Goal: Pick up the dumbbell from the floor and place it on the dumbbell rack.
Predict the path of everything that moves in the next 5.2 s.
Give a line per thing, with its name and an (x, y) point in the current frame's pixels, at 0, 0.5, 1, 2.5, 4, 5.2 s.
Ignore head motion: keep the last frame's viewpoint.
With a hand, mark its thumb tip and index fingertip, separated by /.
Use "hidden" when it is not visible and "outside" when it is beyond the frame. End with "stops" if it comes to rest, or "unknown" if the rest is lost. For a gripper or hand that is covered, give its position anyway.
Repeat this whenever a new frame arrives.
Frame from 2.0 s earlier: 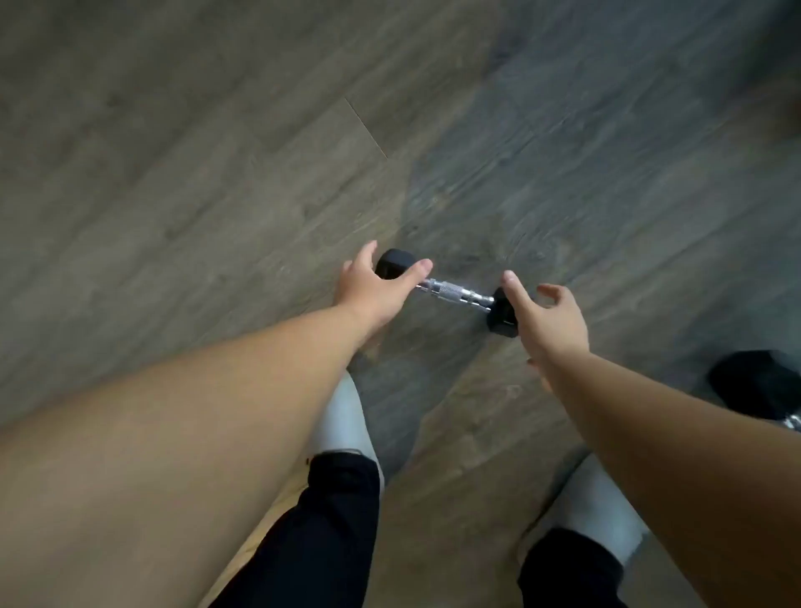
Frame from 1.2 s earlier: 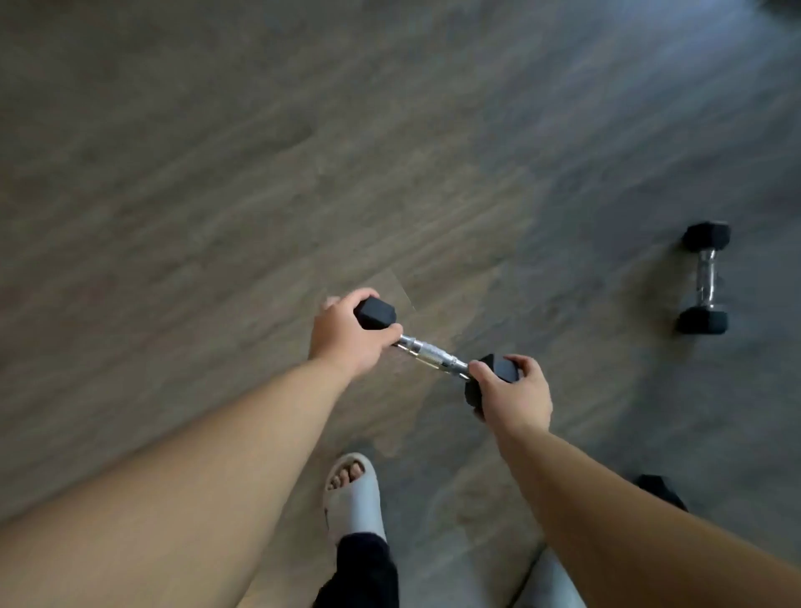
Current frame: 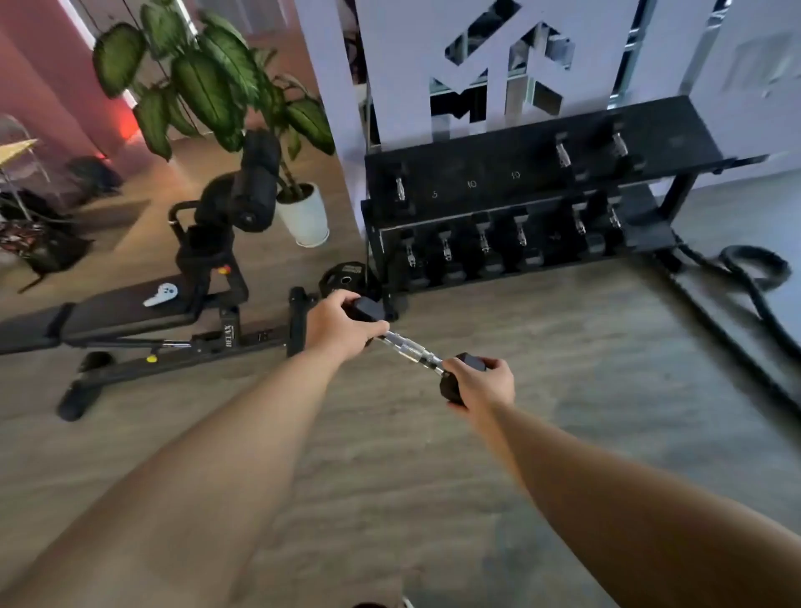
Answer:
small black hex dumbbell: (412, 350) (363, 237) (404, 181) (434, 188) stops
medium black hex dumbbell: (400, 188) (400, 188) (400, 188) (400, 188) (407, 179) (523, 165)
left hand: (391, 324)/(365, 302) (355, 208)/(347, 189) (400, 153)/(393, 139) (433, 167)/(435, 162) (403, 167)/(411, 156) (517, 153)/(522, 142)
right hand: (444, 362)/(467, 361) (373, 248)/(393, 259) (411, 187)/(426, 206) (429, 193)/(438, 197) (412, 188)/(425, 198) (532, 175)/(543, 183)

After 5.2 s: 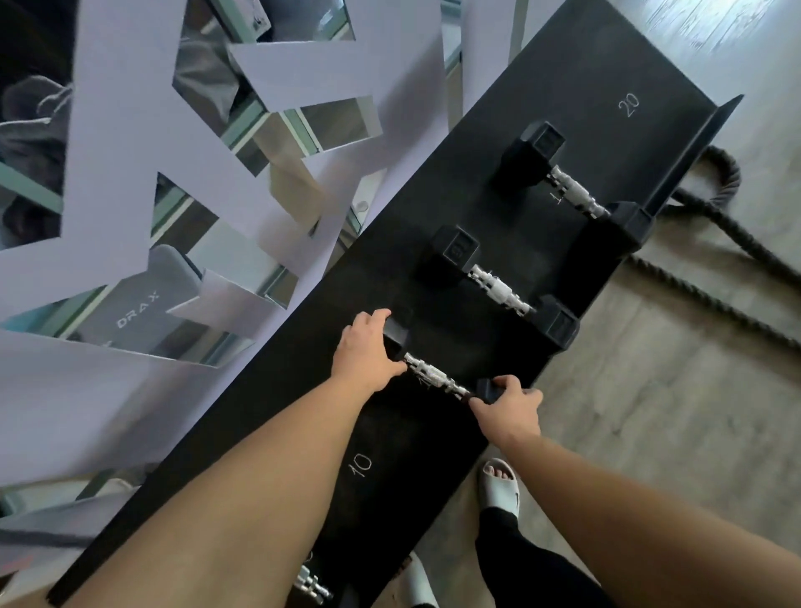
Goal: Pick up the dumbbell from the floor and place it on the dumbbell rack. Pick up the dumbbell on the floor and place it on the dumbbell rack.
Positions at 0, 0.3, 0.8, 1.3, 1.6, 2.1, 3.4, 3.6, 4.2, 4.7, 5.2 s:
left hand: (406, 362)/(386, 308) (412, 358)/(391, 305) (412, 361)/(391, 308) (411, 359)/(396, 303) (407, 362)/(390, 314) (518, 478)/(497, 436) unknown
right hand: (474, 396)/(496, 381) (484, 402)/(502, 381) (482, 409)/(505, 391) (470, 414)/(502, 401) (499, 379)/(521, 368) (676, 541)/(691, 526) unknown

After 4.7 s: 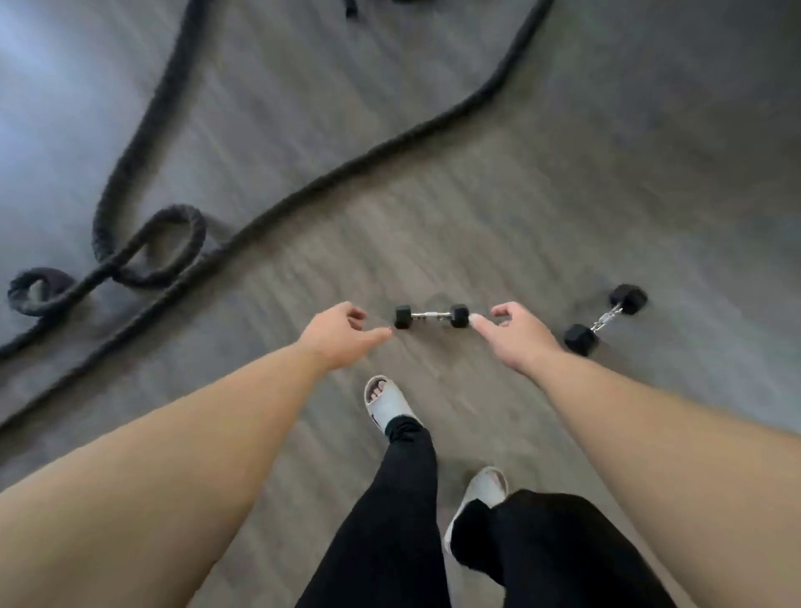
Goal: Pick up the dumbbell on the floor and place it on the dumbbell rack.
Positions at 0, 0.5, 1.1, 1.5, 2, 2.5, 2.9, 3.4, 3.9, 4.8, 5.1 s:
small black hex dumbbell: (431, 316) (431, 316) (421, 306) (365, 281) outside outside outside hidden outside outside outside
left hand: (392, 328)/(366, 318) (417, 311)/(397, 306) (404, 303)/(387, 297) (332, 284)/(300, 276) outside outside unknown
right hand: (468, 313)/(487, 313) (449, 297)/(463, 293) (441, 301)/(450, 294) (391, 270)/(411, 255) outside outside outside outside outside outside outside

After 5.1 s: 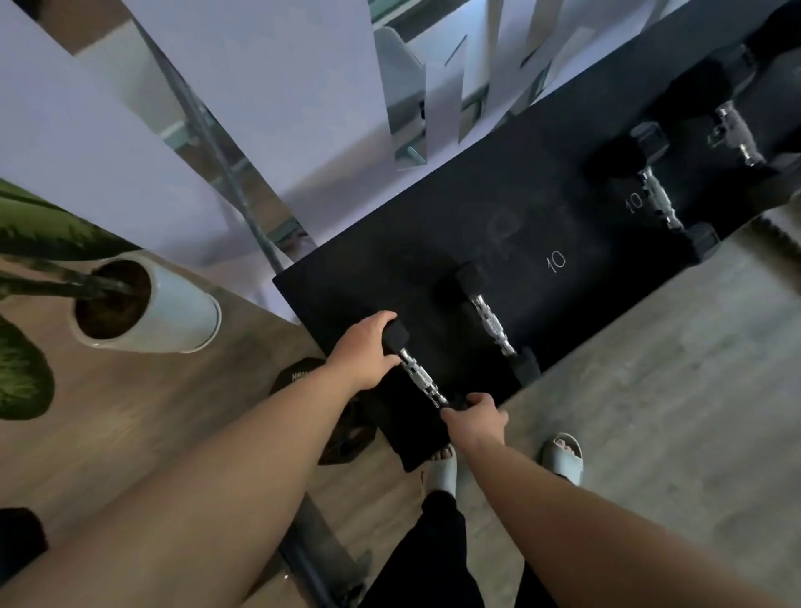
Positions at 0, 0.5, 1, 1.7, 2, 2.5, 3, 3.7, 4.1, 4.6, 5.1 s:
left hand: (399, 357)/(392, 313) (447, 325)/(443, 308) outside unknown
right hand: (448, 408)/(471, 395) (538, 355)/(544, 354) outside unknown

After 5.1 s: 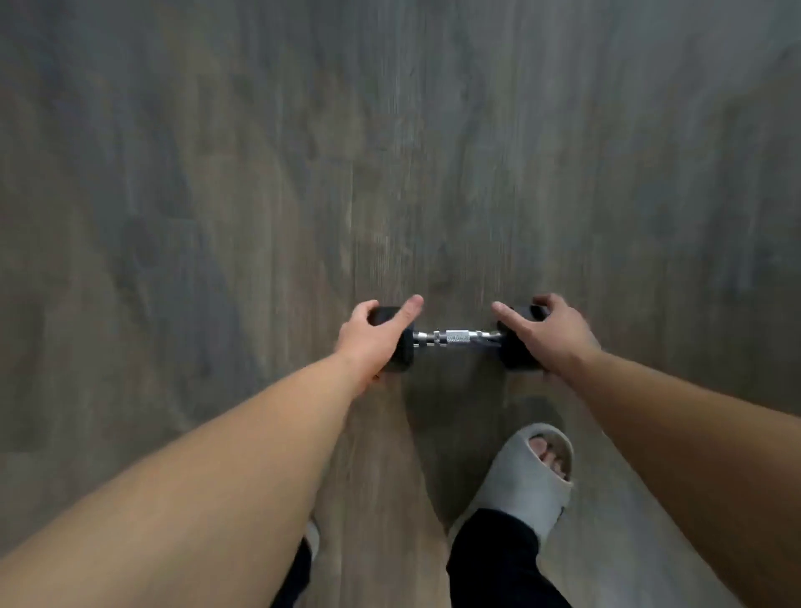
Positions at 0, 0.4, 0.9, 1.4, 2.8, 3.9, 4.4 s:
medium black hex dumbbell: (457, 337) (439, 341) hidden hidden hidden hidden hidden
left hand: (419, 290)/(383, 300) (403, 321)/(366, 309) unknown
right hand: (488, 303)/(529, 299) (482, 331)/(512, 319) unknown

